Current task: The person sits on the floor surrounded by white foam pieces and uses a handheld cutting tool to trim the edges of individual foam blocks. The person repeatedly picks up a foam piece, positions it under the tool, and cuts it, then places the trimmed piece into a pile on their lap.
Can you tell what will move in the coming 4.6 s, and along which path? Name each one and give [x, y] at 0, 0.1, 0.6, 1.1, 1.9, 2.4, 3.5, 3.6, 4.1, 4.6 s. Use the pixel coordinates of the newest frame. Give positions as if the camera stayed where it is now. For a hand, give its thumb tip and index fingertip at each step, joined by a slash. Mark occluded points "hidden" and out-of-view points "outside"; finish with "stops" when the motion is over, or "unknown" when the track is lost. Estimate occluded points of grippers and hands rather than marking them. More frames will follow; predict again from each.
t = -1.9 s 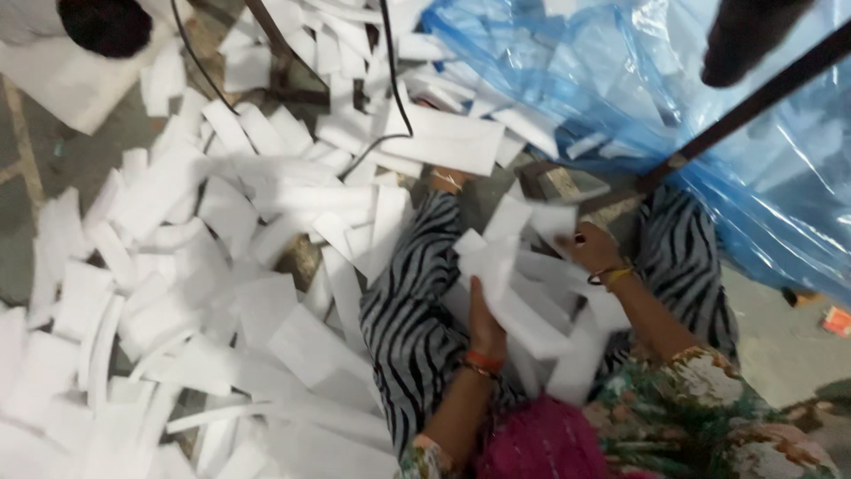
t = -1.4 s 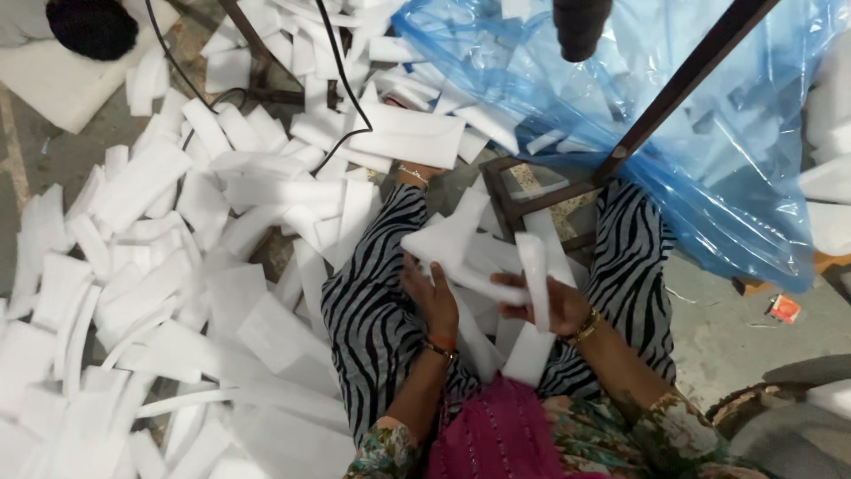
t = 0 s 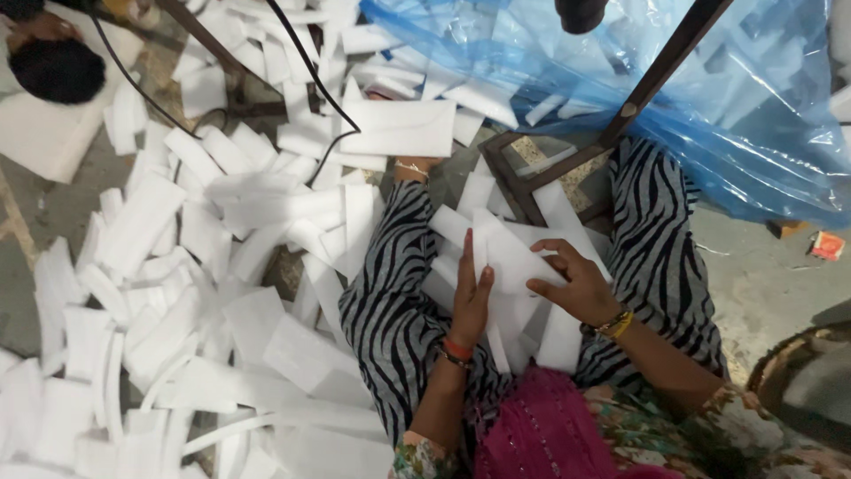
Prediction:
white angular foam corner piece: [495, 263] [493, 260] [493, 270] [496, 280] [503, 277] [530, 192] [532, 199] [516, 207] [507, 250] [512, 239]
left hand: [489, 266]/[468, 232] [484, 266]/[464, 231] [470, 267]/[462, 234] [467, 283]/[461, 239] [482, 293]/[470, 241] [473, 190]/[496, 140] [511, 216]/[484, 162] [504, 227]/[473, 178] [492, 250]/[486, 222] [494, 252]/[479, 226]
right hand: [528, 283]/[533, 248] [526, 287]/[526, 247] [525, 292]/[520, 247] [524, 296]/[518, 251] [525, 283]/[522, 243] [549, 191]/[554, 149] [565, 233]/[568, 171] [554, 245]/[555, 186] [509, 269]/[517, 213] [531, 218]/[548, 200]

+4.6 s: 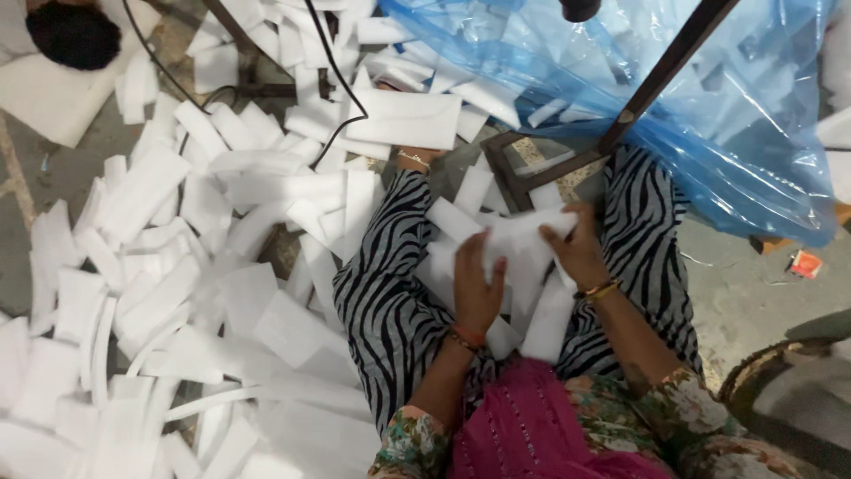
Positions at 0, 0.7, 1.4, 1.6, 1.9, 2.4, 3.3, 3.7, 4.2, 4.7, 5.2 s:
white angular foam corner piece: [521, 246] [493, 232] [515, 239] [511, 245] [509, 249] [511, 254] [514, 251] [512, 251] [542, 188] [562, 55] [554, 57]
left hand: [503, 259]/[490, 232] [474, 252]/[473, 245] [492, 257]/[476, 235] [496, 263]/[482, 235] [496, 265]/[485, 236] [495, 264]/[488, 235] [497, 262]/[488, 236] [495, 258]/[491, 232] [513, 203]/[523, 167] [520, 50]/[542, 11] [542, 12]/outside
right hand: [542, 226]/[560, 210] [542, 231]/[555, 205] [539, 237]/[552, 207] [534, 245]/[537, 217] [531, 249]/[530, 223] [531, 253]/[528, 227] [533, 254]/[534, 230] [534, 257]/[531, 234] [564, 209]/[560, 185] [706, 51]/[592, 22] [725, 23]/outside

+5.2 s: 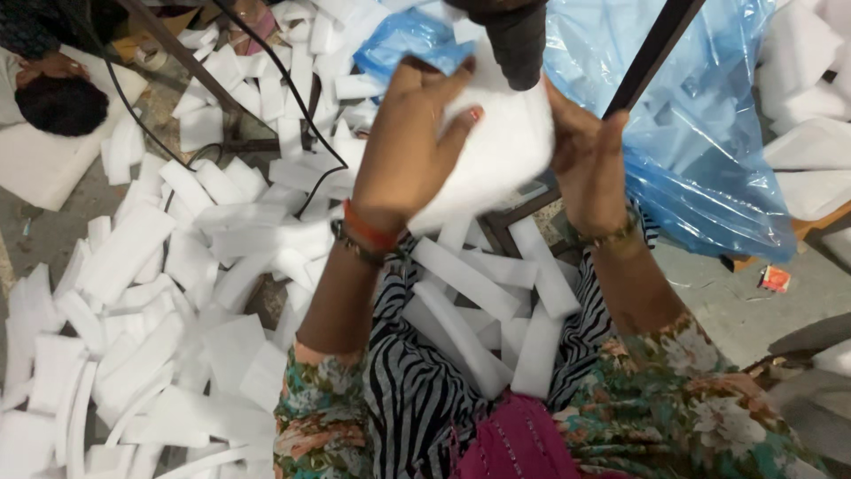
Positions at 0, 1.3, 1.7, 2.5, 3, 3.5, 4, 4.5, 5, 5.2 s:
white angular foam corner piece: [495, 146] [467, 321] [482, 314] [487, 316] [510, 316] [485, 293] [480, 295] [479, 291] [493, 233] [494, 164]
left hand: [480, 112]/[473, 69] [442, 299]/[440, 298] [463, 302]/[452, 286] [477, 309]/[462, 289] [491, 348]/[495, 330] [467, 309]/[454, 282] [473, 313]/[451, 280] [463, 302]/[456, 273] [470, 245]/[472, 211] [461, 180]/[466, 140]
right hand: [627, 123]/[533, 79] [470, 340]/[455, 310] [487, 316]/[482, 287] [527, 279]/[501, 273] [535, 272]/[502, 275] [509, 296]/[508, 264] [504, 300]/[500, 269] [505, 304]/[498, 270] [518, 262]/[529, 230] [527, 198]/[517, 147]

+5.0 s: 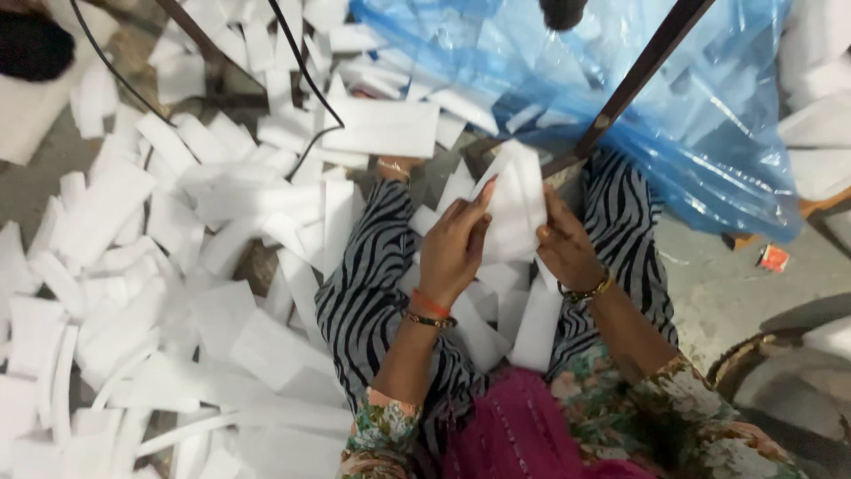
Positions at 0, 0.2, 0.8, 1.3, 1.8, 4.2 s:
white angular foam corner piece: [513, 202] [524, 124] [538, 63] [517, 224] [484, 280] hidden
white rectangular foam strip: [540, 238] [540, 238] [540, 238] [540, 238] [540, 238] [534, 211]
left hand: [488, 215]/[493, 177] [487, 142]/[499, 92] [509, 37]/outside [508, 227]/[497, 165] [487, 258]/[473, 242] [418, 472]/outside
right hand: [536, 234]/[553, 200] [557, 165]/[548, 103] [679, 64]/outside [521, 248]/[542, 186] [498, 281]/[491, 251] [547, 245]/[576, 198]

